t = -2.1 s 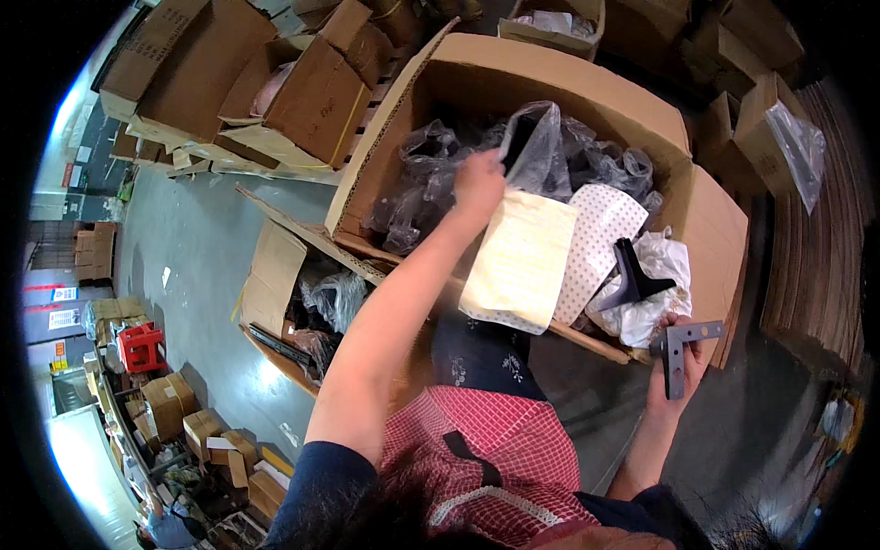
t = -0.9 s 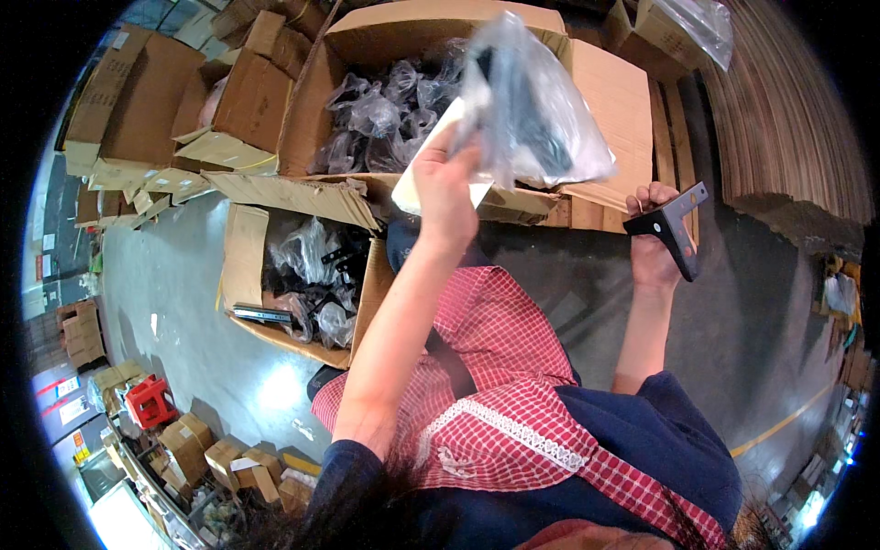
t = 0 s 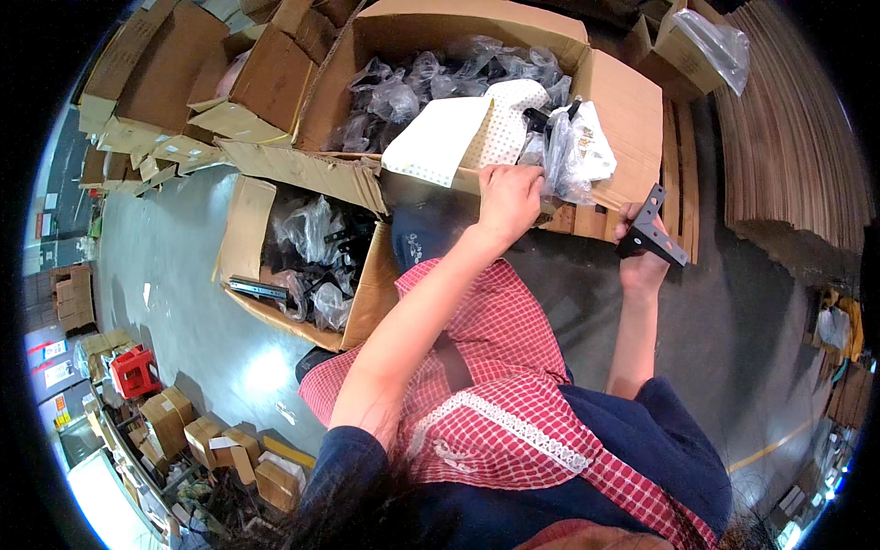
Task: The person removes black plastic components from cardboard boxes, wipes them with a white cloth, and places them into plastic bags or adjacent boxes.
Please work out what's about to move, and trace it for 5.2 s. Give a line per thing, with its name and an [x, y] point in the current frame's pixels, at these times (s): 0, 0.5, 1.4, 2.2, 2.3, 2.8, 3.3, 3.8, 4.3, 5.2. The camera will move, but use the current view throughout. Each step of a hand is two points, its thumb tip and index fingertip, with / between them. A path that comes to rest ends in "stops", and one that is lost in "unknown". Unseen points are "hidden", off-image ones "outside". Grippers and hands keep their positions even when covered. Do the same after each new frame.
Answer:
black three-armed furniture leg: [646, 234] [619, 220] [593, 68] [437, 280] [442, 278] [428, 320] [425, 273] [431, 273] [430, 265] [394, 292]
black three-armed furniture leg: [536, 120] [536, 120] [492, 75] [353, 312] [359, 307] [392, 309] [373, 299] [379, 302] [364, 297] [342, 329]
left hand: [537, 182]/[540, 174] [478, 206]/[479, 191] [364, 305]/[367, 292] [324, 287]/[341, 289] [332, 283]/[352, 283] [380, 282]/[398, 271] [358, 286]/[370, 268] [365, 294]/[378, 269] [356, 294]/[364, 273] [370, 332]/[372, 290]
right hand: [659, 219]/[635, 212] [620, 182]/[604, 175] [558, 45]/[556, 65] [403, 270]/[403, 273] [404, 270]/[403, 267] [395, 285]/[396, 273] [413, 236]/[403, 239] [421, 245]/[411, 251] [421, 245]/[404, 247] [395, 296]/[359, 266]

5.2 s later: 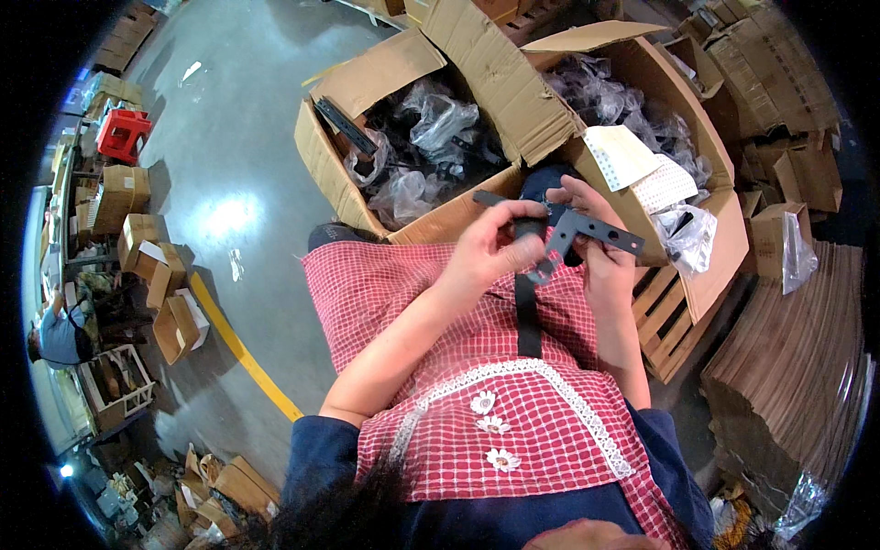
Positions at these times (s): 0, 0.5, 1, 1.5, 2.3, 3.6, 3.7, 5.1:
black three-armed furniture leg: [575, 230] [552, 259] [544, 248] [525, 246] [510, 222] [537, 210] stops
black three-armed furniture leg: [523, 220] [493, 225] [492, 225] [496, 236] [481, 221] [504, 177] [506, 177] [499, 188]
left hand: [538, 243]/[540, 212] [487, 199]/[503, 197] [488, 211]/[495, 198] [498, 208]/[508, 206] [493, 232]/[493, 209] [480, 216]/[483, 176] [478, 219]/[484, 175] [449, 264]/[466, 183]
right hand: [569, 233]/[566, 186] [553, 262]/[553, 209] [558, 238]/[554, 222] [542, 230]/[531, 221] [514, 236]/[506, 203] [531, 222]/[539, 189] [532, 222]/[542, 190] [536, 233]/[545, 195]

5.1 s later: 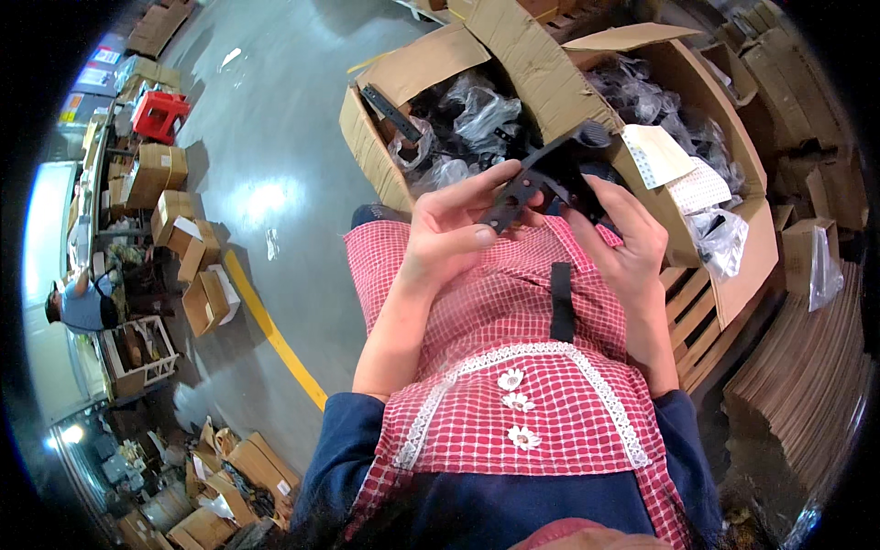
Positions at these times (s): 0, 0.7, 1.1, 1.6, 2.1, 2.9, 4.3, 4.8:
black three-armed furniture leg: [577, 195] [566, 200] [569, 200] [574, 204] [570, 225] [702, 148] [687, 303] [708, 298]
black three-armed furniture leg: [542, 169] [523, 167] [528, 171] [537, 173] [538, 169] [497, 204] [641, 251] [677, 240]
left hand: [492, 236]/[510, 164] [471, 239]/[495, 166] [477, 240]/[502, 166] [484, 239]/[510, 167] [507, 241]/[520, 195] [470, 230]/[472, 210] [672, 223]/[661, 221] [696, 247]/[680, 223]
right hand: [574, 216]/[584, 179] [560, 219]/[577, 177] [565, 217]/[578, 180] [569, 217]/[582, 181] [594, 217]/[587, 185] [711, 170]/[703, 166] [707, 301]/[703, 292] [735, 297]/[729, 295]

